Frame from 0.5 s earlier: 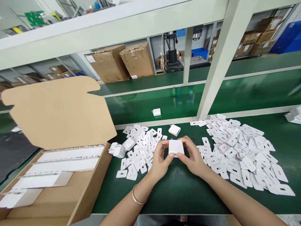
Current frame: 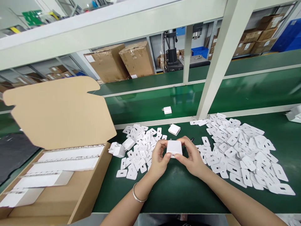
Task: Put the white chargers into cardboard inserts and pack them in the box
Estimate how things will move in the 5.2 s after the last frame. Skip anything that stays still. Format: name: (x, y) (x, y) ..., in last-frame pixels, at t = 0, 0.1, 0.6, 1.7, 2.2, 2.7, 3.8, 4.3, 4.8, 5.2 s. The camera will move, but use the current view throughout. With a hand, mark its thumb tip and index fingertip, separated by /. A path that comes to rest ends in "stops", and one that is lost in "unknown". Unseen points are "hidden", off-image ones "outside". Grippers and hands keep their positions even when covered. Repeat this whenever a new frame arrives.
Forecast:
white slotted cover plate: (174, 156) (175, 156) (174, 151) (179, 154) (179, 152) (178, 148) (175, 144) (178, 146) (180, 143) (191, 132)
left hand: (171, 152)/(170, 145) (171, 152)/(170, 145) (171, 145)/(171, 144) (175, 151)/(173, 146) (175, 147)/(173, 147) (173, 145)/(174, 139) (173, 148)/(173, 143) (176, 150)/(176, 145) (175, 149)/(176, 144) (170, 146)/(173, 143)
right hand: (174, 152)/(175, 147) (174, 152)/(175, 147) (174, 146)/(176, 146) (179, 145)/(179, 145) (178, 143)/(180, 145) (182, 140)/(178, 144) (177, 146)/(172, 141) (178, 148)/(177, 145) (185, 140)/(185, 142) (193, 131)/(195, 130)

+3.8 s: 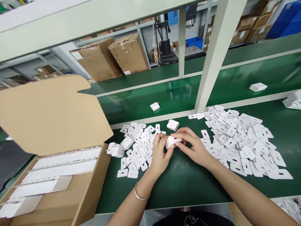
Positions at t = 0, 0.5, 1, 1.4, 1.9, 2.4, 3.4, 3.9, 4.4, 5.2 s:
white charger shell: (173, 142) (176, 143) (175, 142) (173, 142) (169, 143) (170, 140) (174, 143) (171, 143) (159, 141) (166, 139)
white slotted cover plate: (174, 139) (178, 141) (180, 138) (190, 125) (187, 127) (186, 129) (186, 129) (185, 129) (184, 130) hidden
left hand: (173, 143)/(173, 138) (175, 145)/(176, 140) (175, 145)/(175, 139) (170, 142)/(172, 138) (165, 139)/(169, 141) (171, 141)/(168, 136) (174, 143)/(176, 138) (173, 144)/(169, 142) (164, 143)/(162, 136) (161, 134)/(164, 145)
right hand: (176, 141)/(171, 137) (178, 143)/(177, 140) (184, 135)/(184, 136) (192, 125)/(194, 123) (188, 128)/(188, 129) (189, 132)/(184, 130) (186, 135)/(184, 132) (186, 135)/(184, 132) (185, 136)/(183, 132) (176, 147)/(173, 135)

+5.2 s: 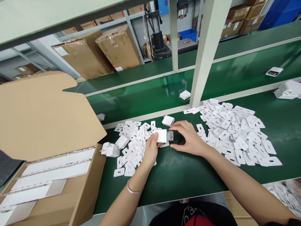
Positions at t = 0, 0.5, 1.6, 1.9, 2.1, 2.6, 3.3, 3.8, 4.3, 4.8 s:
white charger shell: (161, 136) (148, 132) (145, 144) (162, 143) (164, 147) stops
grey charger circuit board: (170, 135) (171, 130) (174, 131) (174, 130) (174, 129) (174, 130) (172, 130) (186, 115) stops
white charger shell: (122, 142) (122, 142) (122, 142) (122, 142) (122, 142) (134, 139) (157, 135) (153, 123) (151, 114) (148, 106)
white slotted cover plate: hidden hidden hidden hidden hidden hidden (149, 110) (149, 110) (178, 102) (181, 104)
left hand: (156, 131)/(159, 142) (143, 126)/(149, 133) (144, 132)/(149, 147) (164, 139)/(161, 144) (154, 134)/(149, 132) (125, 139)/(126, 127) (159, 141)/(157, 127) (155, 110)/(162, 103) (170, 107)/(173, 105) (150, 108)/(151, 108)
right hand: (172, 143)/(169, 131) (174, 133)/(174, 128) (176, 132)/(178, 129) (176, 132)/(177, 128) (176, 131)/(177, 127) (176, 131)/(177, 128) (175, 133)/(173, 123) (187, 119)/(188, 112) stops

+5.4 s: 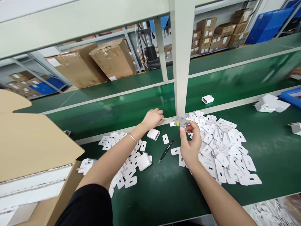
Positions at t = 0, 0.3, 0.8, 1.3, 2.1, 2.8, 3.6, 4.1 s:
grey charger circuit board: (182, 122) (174, 124) (147, 150) (145, 149) (141, 160) (136, 164) (136, 163) (140, 157)
white charger shell: (132, 129) (133, 136) (134, 151) (132, 154) (131, 158) (131, 160) (131, 160) (134, 158)
white slotted cover plate: (164, 119) (131, 135) hidden hidden hidden hidden hidden hidden
left hand: (162, 118)/(161, 121) (132, 133)/(130, 137) (142, 151)/(131, 139) (144, 156)/(132, 144) (142, 154)/(133, 148) (142, 156)/(133, 150) (142, 157)/(134, 149) (144, 157)/(137, 148)
right hand: (182, 127)/(185, 121) (176, 129)/(179, 123) (148, 156)/(147, 145) (148, 153)/(148, 145) (145, 165)/(140, 152) (142, 167)/(136, 156) (143, 166)/(136, 155) (144, 162)/(141, 150)

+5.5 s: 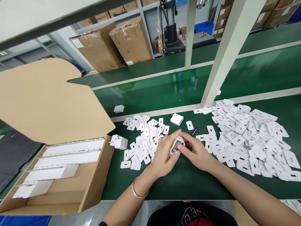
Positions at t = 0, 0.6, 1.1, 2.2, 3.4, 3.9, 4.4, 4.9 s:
white slotted cover plate: (190, 125) (190, 125) (190, 125) (170, 139) (166, 135) (171, 140) (171, 142) (170, 143)
white charger shell: (176, 145) (176, 148) (175, 144) (170, 140) (166, 134) (172, 138) stops
left hand: (181, 151)/(182, 130) (180, 152)/(184, 139) (181, 147)/(179, 133) (169, 137)/(172, 134) (161, 133)/(167, 129) (168, 137)/(176, 130) (167, 140)/(176, 134) (165, 140)/(174, 135)
right hand: (177, 144)/(172, 136) (177, 145)/(173, 138) (183, 133)/(175, 131) (175, 146)/(169, 135) (172, 125)/(168, 128) (175, 133)/(172, 131) (176, 136)/(173, 133) (171, 141)/(172, 133)

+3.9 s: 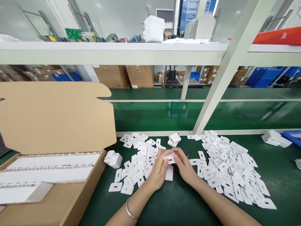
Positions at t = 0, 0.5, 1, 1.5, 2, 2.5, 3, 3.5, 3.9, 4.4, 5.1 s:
white charger shell: (169, 173) (169, 173) (169, 173) (169, 173) (169, 173) (169, 173) (169, 173) (166, 169) (165, 169) (170, 181) (168, 182)
white slotted cover plate: (170, 159) (170, 161) (169, 162) (171, 161) (169, 158) (97, 154) hidden hidden hidden hidden hidden
white charger shell: (170, 158) (170, 159) (169, 160) (170, 160) (166, 155) (97, 152) (38, 187) (42, 194) stops
white charger shell: (116, 161) (116, 161) (116, 161) (116, 161) (116, 161) (116, 161) (116, 161) (116, 161) (115, 156) (119, 168) (145, 213)
left hand: (167, 157)/(174, 151) (167, 159)/(174, 154) (165, 159)/(173, 155) (171, 162)/(174, 154) (167, 155)/(167, 145) (101, 153)/(93, 149) (47, 191)/(33, 191) (99, 166)/(92, 161) (116, 162)/(117, 150) (124, 171)/(114, 162) (118, 225)/(150, 195)
right hand: (174, 153)/(169, 152) (175, 156)/(171, 154) (170, 160)/(170, 154) (174, 156)/(171, 154) (169, 162)/(170, 151) (173, 155)/(171, 149) (170, 159)/(167, 156) (163, 174)/(163, 154) (166, 172)/(168, 166) (177, 186)/(168, 176) (175, 185)/(166, 177)

